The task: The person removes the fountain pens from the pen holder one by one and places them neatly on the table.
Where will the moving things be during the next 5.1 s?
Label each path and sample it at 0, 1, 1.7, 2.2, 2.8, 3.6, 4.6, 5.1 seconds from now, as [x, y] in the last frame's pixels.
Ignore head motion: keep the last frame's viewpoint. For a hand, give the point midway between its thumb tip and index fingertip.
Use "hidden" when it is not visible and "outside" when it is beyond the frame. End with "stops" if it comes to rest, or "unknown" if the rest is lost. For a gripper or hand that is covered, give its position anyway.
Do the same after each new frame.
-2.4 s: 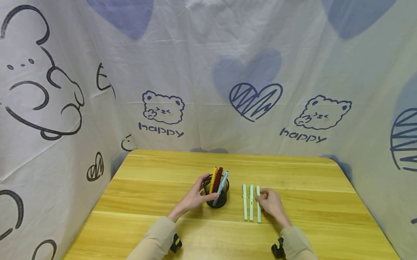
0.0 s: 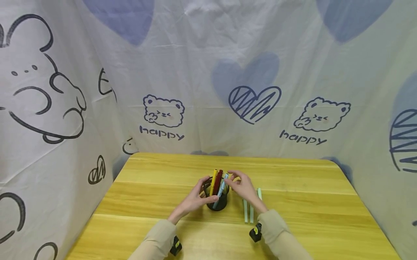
light blue fountain pen: [222, 189] [222, 191] [224, 190] [227, 188] [235, 184] [248, 183] [264, 188] [271, 190]
right hand: [223, 173] [221, 180] [224, 180] [227, 180] [237, 178] [251, 177] [262, 179] [268, 180]

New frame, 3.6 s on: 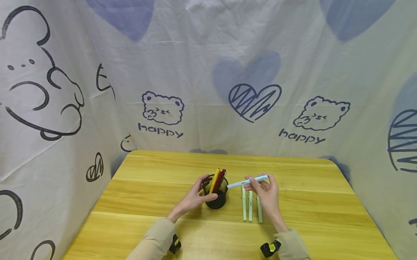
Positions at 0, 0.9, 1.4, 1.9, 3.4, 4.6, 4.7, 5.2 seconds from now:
light blue fountain pen: [248, 181] [263, 187] [270, 189] [272, 192] [273, 202] [269, 205] stops
right hand: [250, 176] [261, 178] [267, 179] [269, 182] [269, 190] [264, 195] stops

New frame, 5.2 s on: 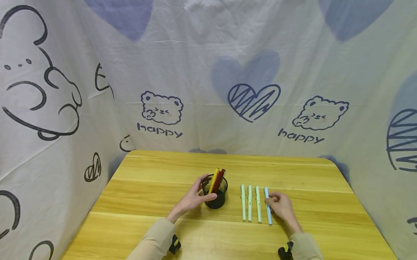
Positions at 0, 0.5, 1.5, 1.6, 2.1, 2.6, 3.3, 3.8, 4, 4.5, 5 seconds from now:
right hand: [263, 194] [263, 194] [256, 182] [250, 179] [230, 173] [223, 173] [220, 172] [220, 176] [220, 179] [221, 178] [224, 175]

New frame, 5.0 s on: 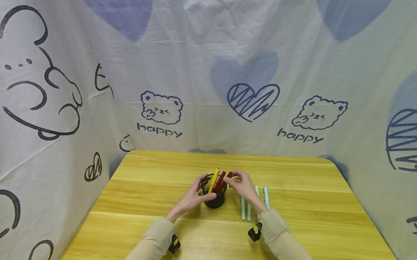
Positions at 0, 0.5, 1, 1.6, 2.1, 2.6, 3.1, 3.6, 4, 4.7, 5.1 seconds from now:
dark red fountain pen: [223, 183] [230, 180] [235, 181] [242, 180] [252, 181] [267, 186] [274, 187] [279, 190] [282, 195] [282, 202] [281, 205]
right hand: [223, 175] [231, 172] [239, 170] [242, 173] [252, 173] [261, 174] [267, 175] [271, 179] [274, 183] [275, 188] [274, 192]

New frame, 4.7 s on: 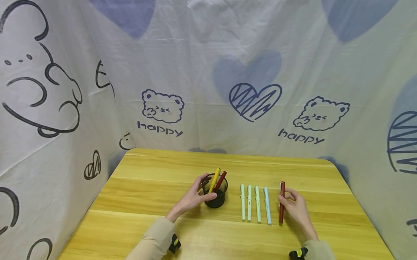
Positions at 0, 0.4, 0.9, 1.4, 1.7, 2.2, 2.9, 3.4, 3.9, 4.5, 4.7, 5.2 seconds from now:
right hand: [275, 189] [274, 193] [273, 196] [272, 197] [272, 197] [272, 198] [272, 197] [272, 197] [271, 196] [267, 187] [260, 184] [235, 177]

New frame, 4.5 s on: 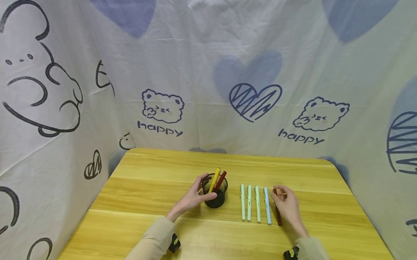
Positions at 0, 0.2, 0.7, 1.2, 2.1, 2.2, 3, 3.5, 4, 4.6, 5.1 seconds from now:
dark red fountain pen: [220, 183] [220, 183] [220, 183] [220, 183] [223, 185] [223, 185] [226, 186] [230, 184] [237, 183] [251, 183] [262, 186]
right hand: [267, 187] [260, 184] [235, 177] [223, 172] [220, 177] [221, 178] [225, 178] [233, 174] [243, 174] [250, 178] [261, 180]

